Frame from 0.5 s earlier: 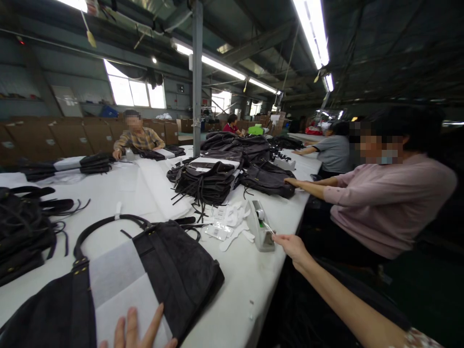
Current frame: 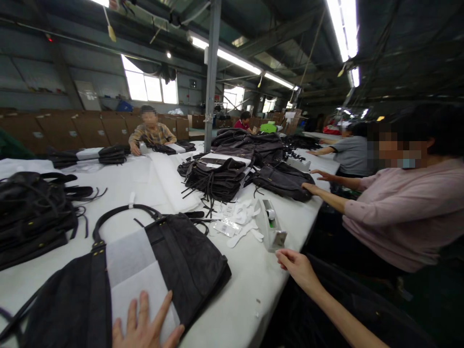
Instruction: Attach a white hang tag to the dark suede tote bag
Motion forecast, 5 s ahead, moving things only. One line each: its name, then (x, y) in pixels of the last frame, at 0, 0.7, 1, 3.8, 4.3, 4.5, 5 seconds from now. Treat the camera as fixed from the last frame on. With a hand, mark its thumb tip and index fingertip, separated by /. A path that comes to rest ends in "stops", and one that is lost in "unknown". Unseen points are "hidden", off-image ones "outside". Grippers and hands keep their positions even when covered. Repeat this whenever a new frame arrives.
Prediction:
piece of clear tape: (276, 252) (122, 270) (108, 272) (120, 281) stops
piece of clear tape: hidden hidden hidden (281, 242) (247, 245) (230, 247) (175, 253)
left hand: (174, 326)/(166, 295) (177, 316)/(164, 285) (172, 318)/(163, 282) (175, 325)/(165, 293) (176, 321)/(163, 288) stops
right hand: (275, 252)/(275, 255) (131, 272)/(132, 275) (123, 276)/(120, 275) (284, 241)/(283, 246) unknown

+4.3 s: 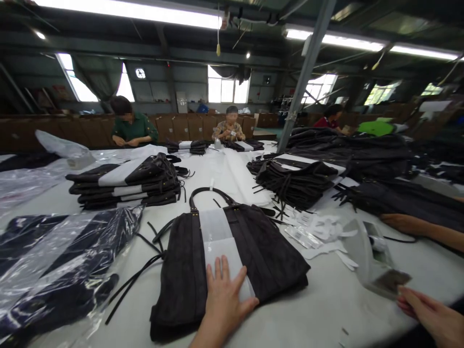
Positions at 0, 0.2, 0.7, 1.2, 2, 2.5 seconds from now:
piece of clear tape: (343, 270) (320, 262) (264, 241) (213, 232) (212, 235) hidden
left hand: (257, 298)/(243, 266) (258, 298)/(243, 266) (258, 296)/(242, 265) (254, 293)/(242, 262) (248, 295)/(243, 277) (152, 296)/(117, 296)

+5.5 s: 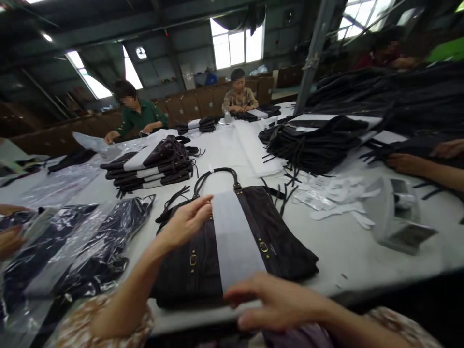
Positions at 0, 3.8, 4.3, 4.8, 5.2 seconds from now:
dark suede tote bag: (233, 244) (235, 216) stops
white foam wrapping strip: (236, 244) (231, 206) stops
white hang tag: hidden (303, 194) (308, 185) (237, 194) (214, 207)
right hand: (256, 310)/(240, 280) (297, 200)/(295, 201) (311, 173)/(311, 181) (237, 191)/(234, 194) (213, 204)/(213, 208)

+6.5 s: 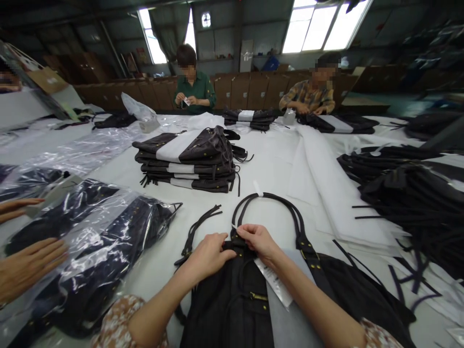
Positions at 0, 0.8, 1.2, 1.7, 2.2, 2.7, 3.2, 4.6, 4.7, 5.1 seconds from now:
white hang tag: (276, 282) (296, 288) (294, 289) (272, 285) (250, 280) (246, 277) (246, 279) (241, 276) (244, 273) (240, 266)
left hand: (232, 248)/(232, 242) (240, 234)/(240, 247) (235, 246)/(242, 249) (230, 237)/(231, 245) (233, 237)/(233, 247) (237, 234)/(238, 235) (240, 234)/(239, 239) (241, 235)/(241, 239) (240, 235)/(241, 239) (235, 236)/(238, 238)
right hand: (236, 228)/(238, 234) (251, 254)/(248, 261) (243, 244)/(241, 250) (239, 258)/(233, 250) (240, 245)/(233, 245) (239, 239)/(233, 241) (239, 238)/(235, 243) (240, 239)/(236, 245) (239, 240)/(235, 244) (238, 238)/(236, 239)

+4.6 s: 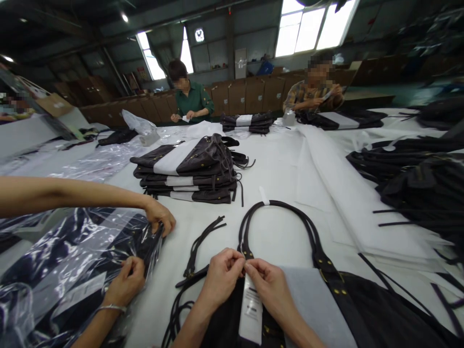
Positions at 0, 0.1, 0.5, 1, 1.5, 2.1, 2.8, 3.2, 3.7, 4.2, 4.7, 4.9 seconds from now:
white hang tag: (252, 312) (255, 308) (250, 297) (252, 305) (267, 309) (257, 271) (244, 258) (204, 310) outside outside (282, 341) (286, 334)
left hand: (248, 258)/(249, 263) (247, 258)/(249, 263) (242, 259)/(245, 260) (246, 256)/(246, 261) (247, 260)/(244, 268) (229, 252)/(233, 251) (239, 253)/(238, 238) (207, 284)/(198, 267) outside/(244, 323) (254, 339)/(276, 336) (243, 311)/(260, 297) (248, 308)/(260, 294)
right hand: (247, 263)/(244, 269) (246, 264)/(243, 267) (245, 262)/(244, 261) (245, 265)/(242, 265) (251, 260)/(249, 263) (258, 271)/(249, 261) (243, 257)/(237, 259) (323, 245)/(313, 233) outside/(316, 324) (297, 334)/(299, 324) (307, 321)/(304, 340) (307, 323)/(300, 335)

